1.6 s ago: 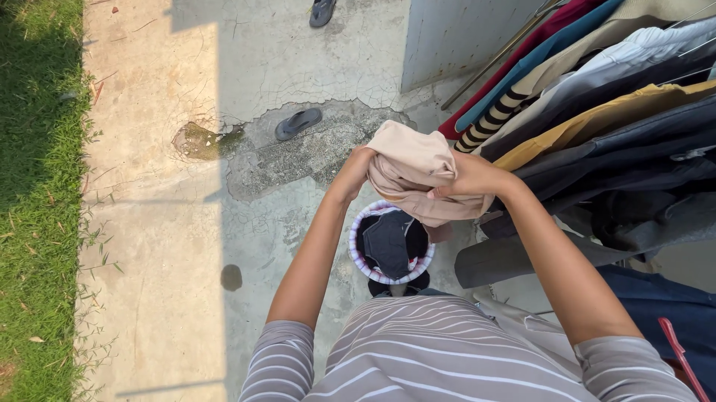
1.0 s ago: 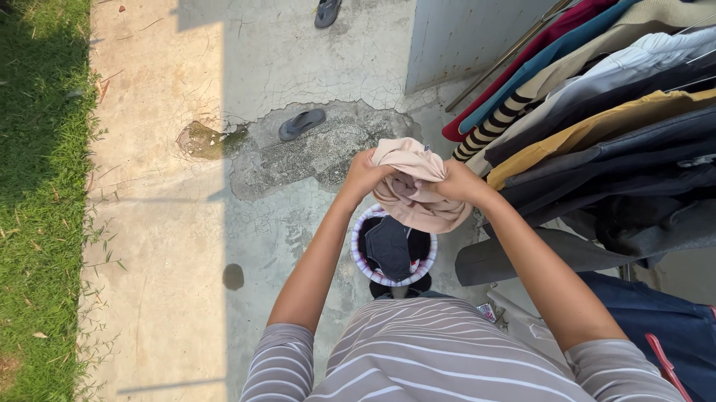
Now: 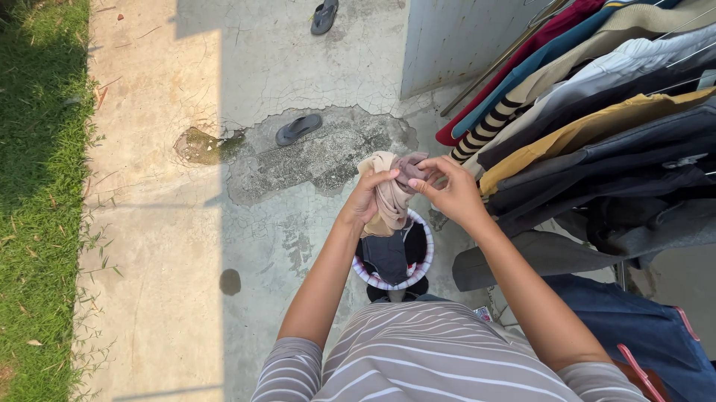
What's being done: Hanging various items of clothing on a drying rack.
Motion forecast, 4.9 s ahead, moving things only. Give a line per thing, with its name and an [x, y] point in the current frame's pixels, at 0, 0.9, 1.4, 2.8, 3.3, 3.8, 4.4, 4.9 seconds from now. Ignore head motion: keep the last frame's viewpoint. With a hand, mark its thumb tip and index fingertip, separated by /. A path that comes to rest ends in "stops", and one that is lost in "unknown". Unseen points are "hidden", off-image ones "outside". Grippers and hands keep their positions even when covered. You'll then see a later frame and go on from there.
pale pink shirt with brown pocket: [389, 192] [417, 158] [437, 154] [387, 155] [422, 175] [428, 170] [422, 177] [402, 172]
left hand: [396, 170]/[407, 161] [406, 169]/[391, 172] [414, 156]/[418, 162] [370, 120]/[367, 97] [393, 139]/[398, 141] [424, 159]/[416, 158] [396, 136]/[409, 140] [399, 147]/[408, 141]
right hand: [410, 181]/[418, 174] [417, 97]/[426, 100] [479, 89]/[479, 95] [427, 141]/[429, 136] [435, 135]/[428, 136] [450, 131]/[439, 134] [467, 119]/[466, 109] [386, 173]/[379, 176]

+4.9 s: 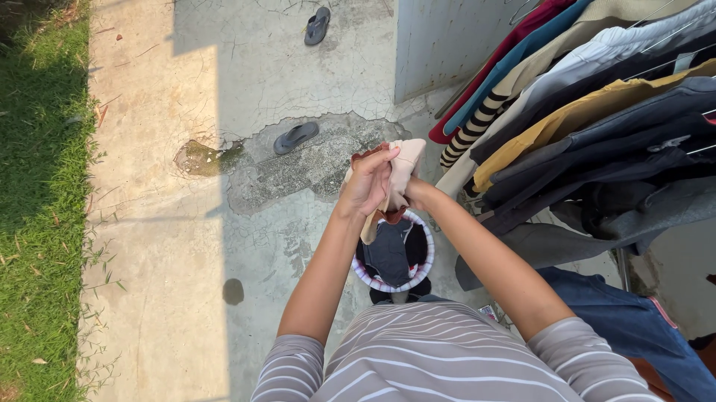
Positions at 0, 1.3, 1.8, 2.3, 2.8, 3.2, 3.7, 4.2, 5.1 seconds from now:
pale pink shirt with brown pocket: [397, 176] [370, 174] [364, 155] [369, 253] [359, 112] [372, 231] [361, 153] [382, 157] [405, 213]
left hand: [393, 151]/[402, 145] [340, 125]/[369, 142] [325, 148]/[311, 148] [325, 242]/[317, 230] [331, 151]/[314, 139] [327, 203]/[318, 202] [327, 242]/[325, 212] [335, 158]/[315, 137] [398, 199]/[403, 202]
right hand: [382, 178]/[376, 182] [383, 144]/[382, 117] [425, 99]/[431, 89] [421, 210]/[421, 207] [445, 124]/[429, 103] [415, 175]/[416, 179] [426, 227]/[420, 223] [447, 112]/[441, 99] [421, 216]/[418, 210]

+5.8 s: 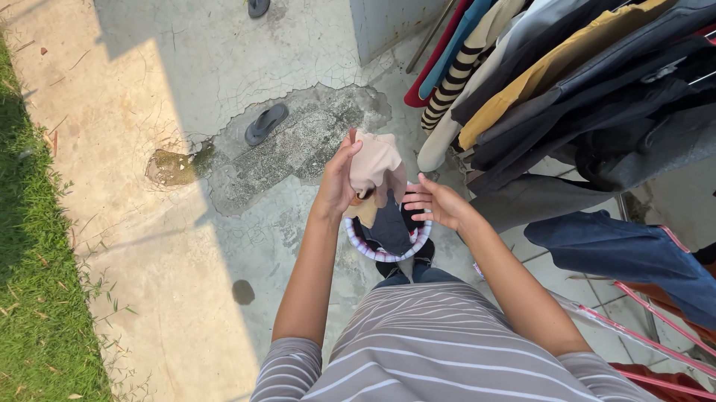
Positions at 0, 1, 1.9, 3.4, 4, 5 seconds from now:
pale pink shirt with brown pocket: [375, 168] [372, 181] [473, 202] [551, 258] [571, 270] [596, 271]
left hand: [355, 143]/[363, 126] [334, 177]/[333, 168] [422, 189]/[430, 182] [521, 228]/[522, 232] [523, 257]/[521, 261] [521, 273]/[516, 262]
right hand: [422, 176]/[407, 190] [459, 154]/[456, 157] [514, 199]/[531, 175] [563, 277]/[580, 260] [615, 290]/[633, 280] [569, 287]/[575, 269]

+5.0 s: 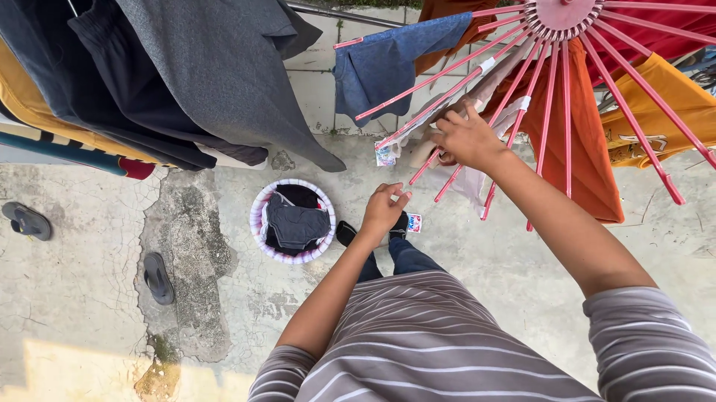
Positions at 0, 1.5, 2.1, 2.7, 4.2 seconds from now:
pale pink shirt with brown pocket: [439, 136] [419, 269] stops
dark gray underwear with light trim: [294, 222] [294, 222] [294, 222] [314, 222] [257, 309]
left hand: [410, 195]/[401, 185] [335, 257]/[336, 253] [339, 252]/[343, 253] [334, 232]/[330, 232] [261, 320]/[253, 323]
right hand: [446, 161]/[434, 141] [354, 237]/[351, 231] [347, 221]/[348, 219] [352, 208]/[354, 209] [225, 317]/[227, 307]

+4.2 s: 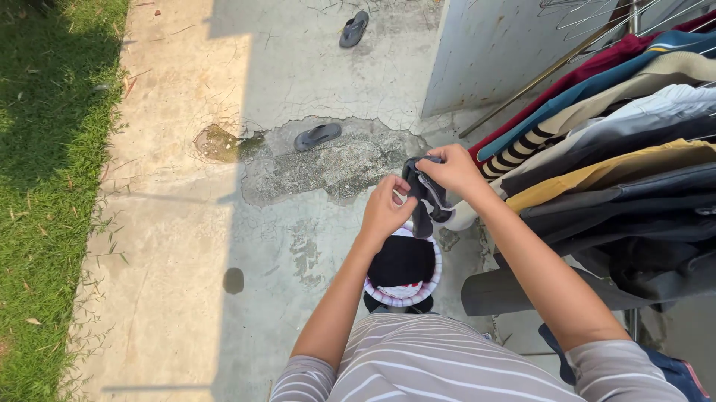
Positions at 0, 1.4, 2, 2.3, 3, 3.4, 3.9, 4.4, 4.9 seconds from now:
dark gray underwear with light trim: [425, 195] [455, 192] [420, 194] [401, 152] [410, 194] [452, 193] [428, 179] [440, 243] [480, 300]
left hand: [413, 200]/[404, 190] [385, 200]/[392, 199] [359, 196]/[357, 189] [344, 150]/[342, 132] [375, 191]/[383, 179] [430, 206]/[436, 202] [437, 218]/[432, 202] [449, 219]/[457, 225] [503, 301]/[512, 316]
right hand: [422, 164]/[426, 165] [567, 170]/[561, 173] [501, 231]/[501, 229] [493, 202]/[484, 193] [446, 200]/[448, 192] [442, 158]/[442, 156] [450, 157]/[445, 140] [472, 199]/[468, 191] [504, 327]/[497, 331]

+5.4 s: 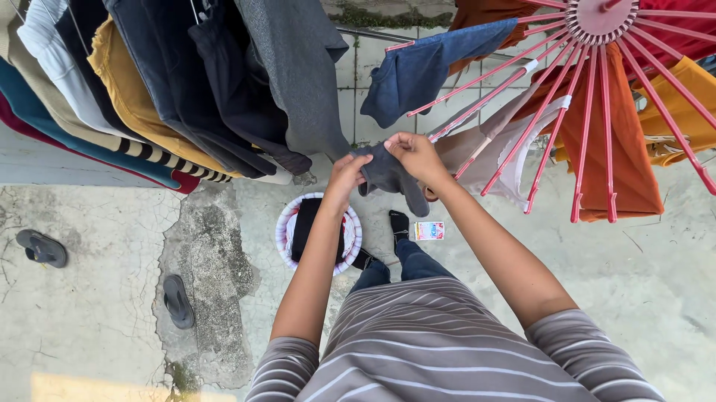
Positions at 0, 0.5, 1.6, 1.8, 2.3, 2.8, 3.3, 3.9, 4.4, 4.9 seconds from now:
dark gray underwear with light trim: [388, 173] [422, 98] [383, 163] [412, 156] stops
black shorts: [310, 229] [310, 229] [310, 229] [310, 229] [310, 229] [327, 240] [282, 262] [273, 280] [272, 249] [273, 231]
left hand: [369, 156]/[372, 158] [416, 101]/[418, 96] [368, 171]/[370, 167] [338, 215]/[339, 212] [339, 275]/[340, 274] [333, 268]/[330, 273] [310, 274]/[303, 272] [253, 321]/[237, 318] [227, 335]/[221, 326] [228, 287]/[217, 285]
right hand: [386, 144]/[385, 148] [444, 75]/[445, 81] [373, 151]/[359, 136] [336, 196]/[330, 189] [345, 250]/[340, 245] [357, 254]/[355, 251] [319, 251]/[296, 233] [264, 283]/[245, 278] [283, 241]/[249, 268] [291, 192]/[288, 190]

